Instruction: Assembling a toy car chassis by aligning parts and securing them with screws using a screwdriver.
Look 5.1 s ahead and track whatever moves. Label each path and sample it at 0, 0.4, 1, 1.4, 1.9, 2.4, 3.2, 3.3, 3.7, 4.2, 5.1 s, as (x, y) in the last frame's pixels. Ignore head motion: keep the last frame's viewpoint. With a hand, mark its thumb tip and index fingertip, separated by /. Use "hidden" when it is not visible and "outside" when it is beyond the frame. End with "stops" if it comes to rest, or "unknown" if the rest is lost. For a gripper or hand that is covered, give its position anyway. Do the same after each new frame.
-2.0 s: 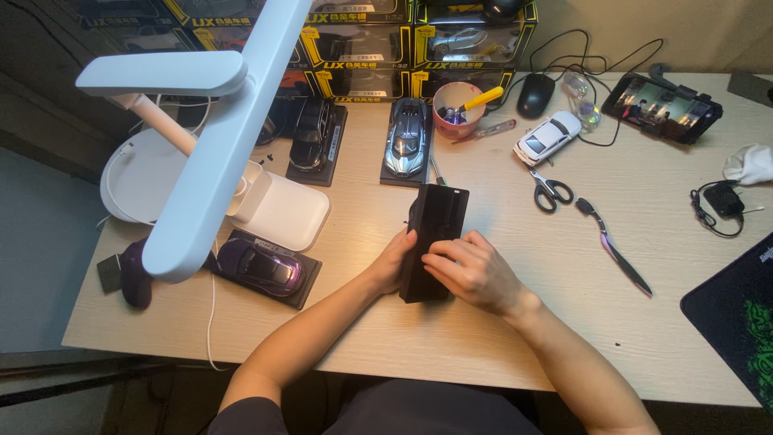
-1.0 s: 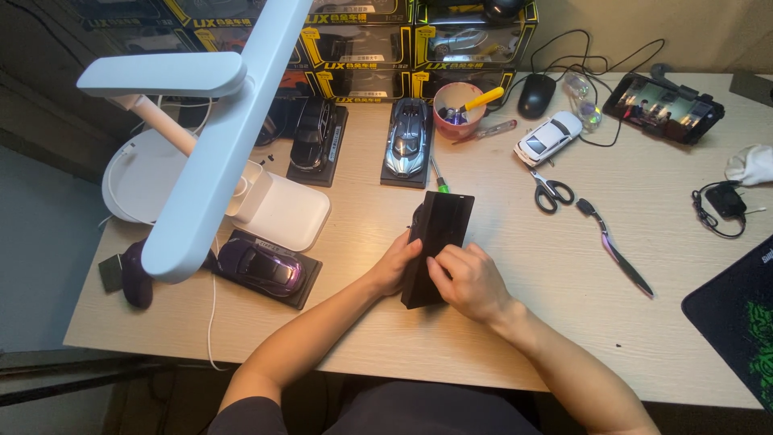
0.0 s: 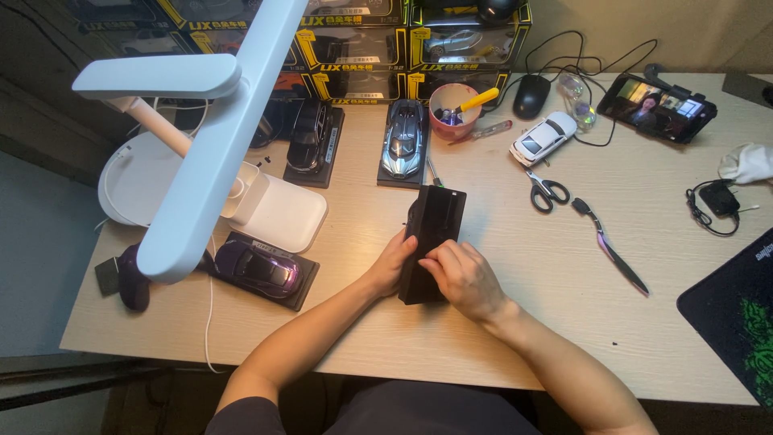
blue toy car on black base: (431, 239) (423, 238) (341, 132) (354, 120) (361, 124) (363, 130) (357, 139) stops
purple toy car on black base: (263, 269) (263, 269) (263, 269) (263, 269) (263, 269) (263, 269) (263, 269) (263, 269) (279, 278) (327, 278) (438, 231)
left hand: (419, 235)/(434, 231) (414, 234)/(419, 228) (357, 144)/(317, 122) (365, 131)/(336, 107) (375, 131)/(347, 116) (373, 123)/(342, 110) (222, 289)/(244, 260) (221, 293)/(248, 258) (250, 293)/(271, 250) (281, 293)/(291, 251) (414, 204)/(441, 205)
right hand: (422, 262)/(429, 260) (424, 258)/(431, 256) (413, 272)/(416, 260) (414, 283)/(420, 277) (410, 290)/(419, 284) (409, 291)/(418, 285) (405, 282)/(416, 280) (406, 281)/(416, 279) (406, 281)/(415, 279) (406, 281)/(417, 279) (453, 223)/(461, 231)

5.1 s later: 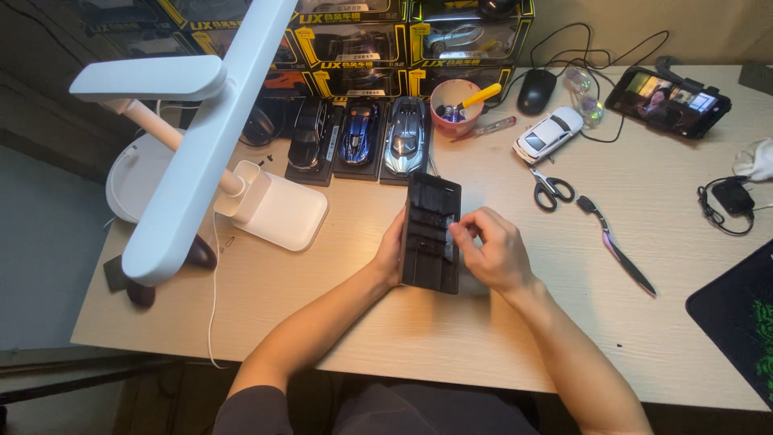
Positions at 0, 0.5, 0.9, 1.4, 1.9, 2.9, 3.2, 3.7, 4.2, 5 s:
purple toy car on black base: (431, 233) (435, 247) stops
left hand: (413, 203)/(441, 205) (425, 217)/(448, 224) (424, 217)/(449, 221) (426, 217)/(452, 221) (429, 224)/(446, 217) (420, 211)/(450, 219) stops
right hand: (452, 223)/(460, 232) (446, 236)/(460, 244) (446, 235)/(454, 237) (449, 239)/(445, 232) (451, 232)/(469, 246) (453, 231)/(448, 233) (464, 234)/(451, 243) (446, 237)/(453, 227) (463, 230)/(447, 236) (452, 237)/(448, 227)

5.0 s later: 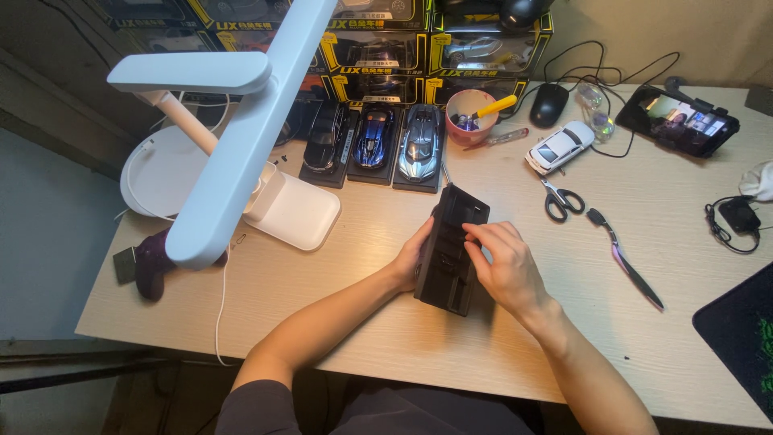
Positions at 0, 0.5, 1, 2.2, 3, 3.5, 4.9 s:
right hand: (466, 243)/(463, 232) (460, 243)/(467, 231) (475, 242)/(468, 249) (466, 245)/(463, 235) (458, 246)/(470, 252) (469, 245)/(469, 242) (461, 251)/(460, 240)

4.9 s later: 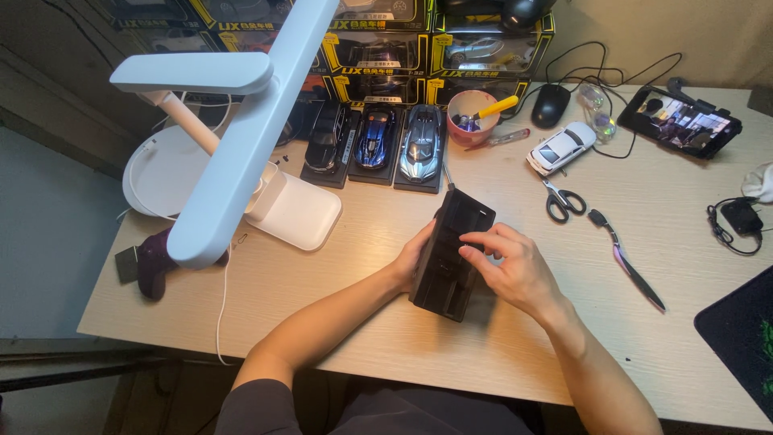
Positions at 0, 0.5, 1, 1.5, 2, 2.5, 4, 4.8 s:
purple toy car on black base: (449, 255) (450, 251) (449, 249) (425, 227) (433, 231) (450, 249) (456, 246) (457, 248)
small black thumb screw: (464, 244) (463, 242) (469, 236) (518, 217) (510, 209) stops
left hand: (439, 224)/(465, 232) (438, 217)/(465, 223) (439, 224)/(465, 227) (428, 214)/(458, 219) (428, 212)/(460, 221) (436, 213)/(468, 225) (438, 220)/(455, 218) (441, 221)/(456, 219)
right hand: (462, 251)/(462, 240) (465, 245)/(466, 239) (473, 237)/(474, 238) (526, 220)/(528, 226) (525, 203)/(524, 195) (447, 260)/(445, 252) (455, 257)/(467, 251) (454, 268)/(462, 264)

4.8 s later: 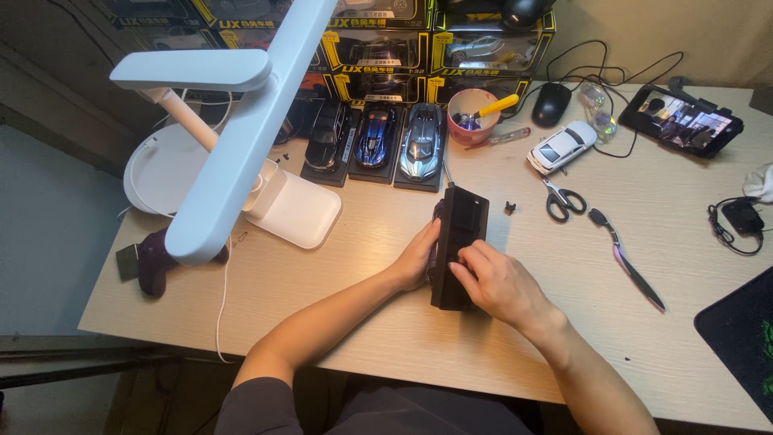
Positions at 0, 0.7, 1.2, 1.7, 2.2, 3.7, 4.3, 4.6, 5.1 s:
left hand: (441, 219)/(456, 218) (444, 227)/(462, 225) (437, 223)/(443, 205) (434, 223)/(442, 206) (434, 220)/(453, 215) (428, 220)/(435, 200) (424, 214)/(435, 199) (429, 220)/(434, 199) (438, 219)/(456, 215)
right hand: (453, 266)/(461, 262) (459, 271)/(459, 271) (455, 263)/(469, 278) (458, 268)/(466, 272) (453, 264)/(458, 257) (455, 266)/(458, 261) (452, 261)/(461, 263) (454, 263)/(459, 263) (456, 267)/(451, 270)

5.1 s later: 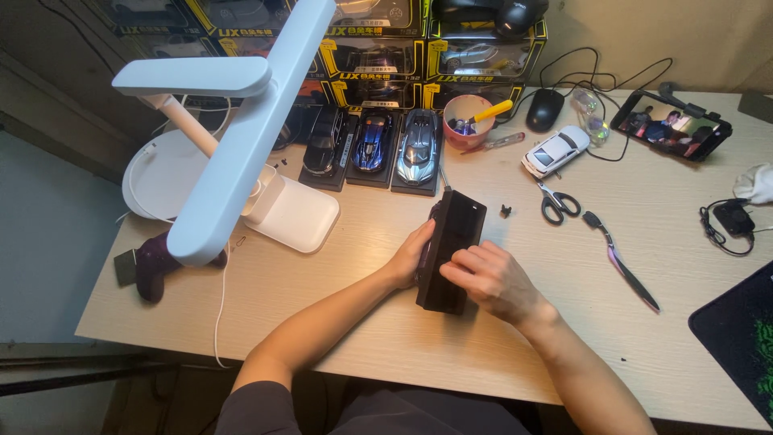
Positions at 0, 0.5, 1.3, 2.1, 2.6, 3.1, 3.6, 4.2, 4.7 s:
left hand: (434, 222)/(452, 218) (425, 220)/(435, 204) (426, 220)/(438, 210) stops
right hand: (453, 269)/(447, 271) (448, 267)/(452, 268) (448, 263)/(452, 262) (446, 263)/(445, 256) (455, 251)/(448, 251) (454, 261)/(446, 267) (441, 267)/(439, 262) (443, 267)/(446, 255) (442, 271)/(442, 272)

